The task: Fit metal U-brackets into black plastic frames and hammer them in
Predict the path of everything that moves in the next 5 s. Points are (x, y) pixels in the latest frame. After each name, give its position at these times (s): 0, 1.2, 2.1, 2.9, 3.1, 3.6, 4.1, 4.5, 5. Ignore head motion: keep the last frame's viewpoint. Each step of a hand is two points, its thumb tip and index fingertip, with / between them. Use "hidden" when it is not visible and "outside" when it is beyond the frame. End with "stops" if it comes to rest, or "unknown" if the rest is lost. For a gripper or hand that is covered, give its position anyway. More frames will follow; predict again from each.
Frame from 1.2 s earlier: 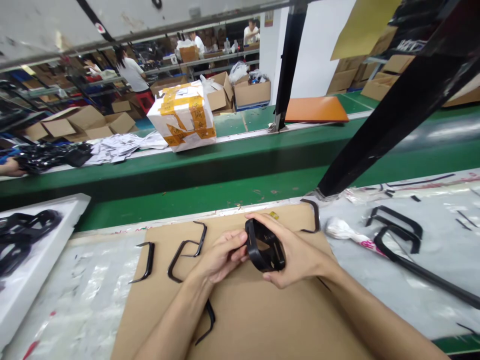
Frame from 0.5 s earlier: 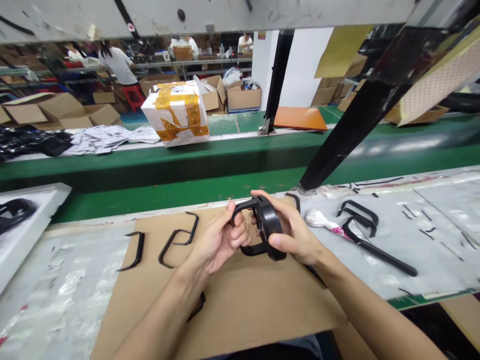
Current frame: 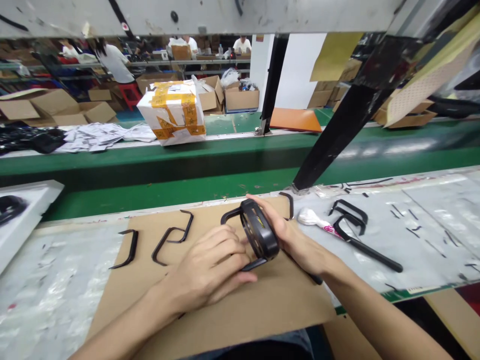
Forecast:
black plastic frame with U-bracket: (257, 231) (231, 246) (214, 250) (227, 223) (226, 223) (224, 223) (221, 230) (222, 246) (244, 235)
yellow-tipped hammer with black handle: (311, 274) (311, 274) hidden (267, 251) (266, 251) (270, 247) (266, 239) (262, 231) (268, 227)
left hand: (249, 279)/(255, 269) (202, 204)/(199, 238) (177, 192)/(183, 234) (220, 210)/(216, 230) (220, 210)/(220, 229) (218, 212)/(216, 231) (207, 205)/(199, 229) (213, 212)/(200, 238) (243, 246)/(240, 254)
right hand: (269, 235)/(250, 195) (247, 290)/(257, 208) unknown

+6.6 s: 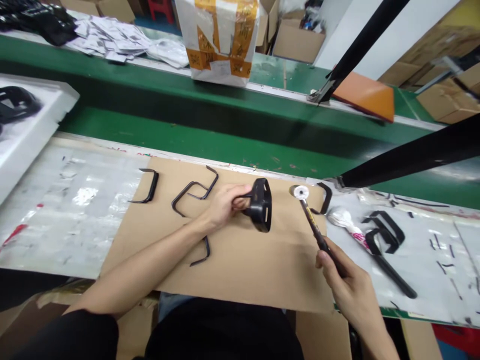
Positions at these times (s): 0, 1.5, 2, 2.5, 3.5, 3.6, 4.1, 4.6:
black plastic frame with U-bracket: (259, 205) (297, 285) outside (280, 343) outside outside (316, 324) (274, 296)
left hand: (254, 184)/(234, 202) (297, 335)/(292, 325) outside (245, 353)/(251, 341) outside outside (292, 301)/(293, 280) (264, 239)/(274, 253)

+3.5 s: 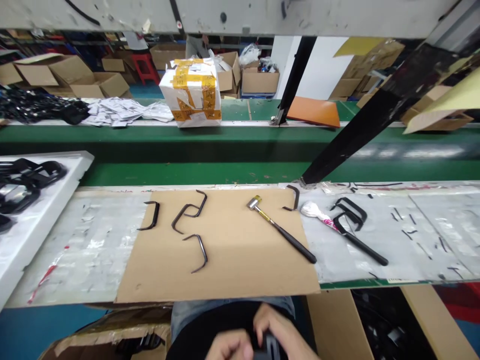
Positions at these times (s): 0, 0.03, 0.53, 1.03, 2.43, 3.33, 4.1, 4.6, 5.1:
black plastic frame with U-bracket: (266, 349) (262, 343) (266, 268) (237, 253) (268, 236) (259, 232) hidden hidden hidden
yellow-tipped hammer with black handle: (281, 229) (281, 229) (281, 229) (281, 229) (281, 229) hidden hidden hidden (265, 215)
left hand: (248, 317)/(241, 344) (248, 317)/(241, 344) (244, 250)/(251, 245) (231, 223)/(242, 234) (238, 234)/(247, 241) (229, 233)/(228, 212) (115, 304)/(122, 305) (144, 295)/(147, 297) (115, 254)/(124, 256)
right hand: outside/(259, 323) outside/(259, 323) (257, 228)/(251, 232) (258, 316)/(243, 263) (267, 237)/(273, 240) (262, 234)/(253, 228) unknown

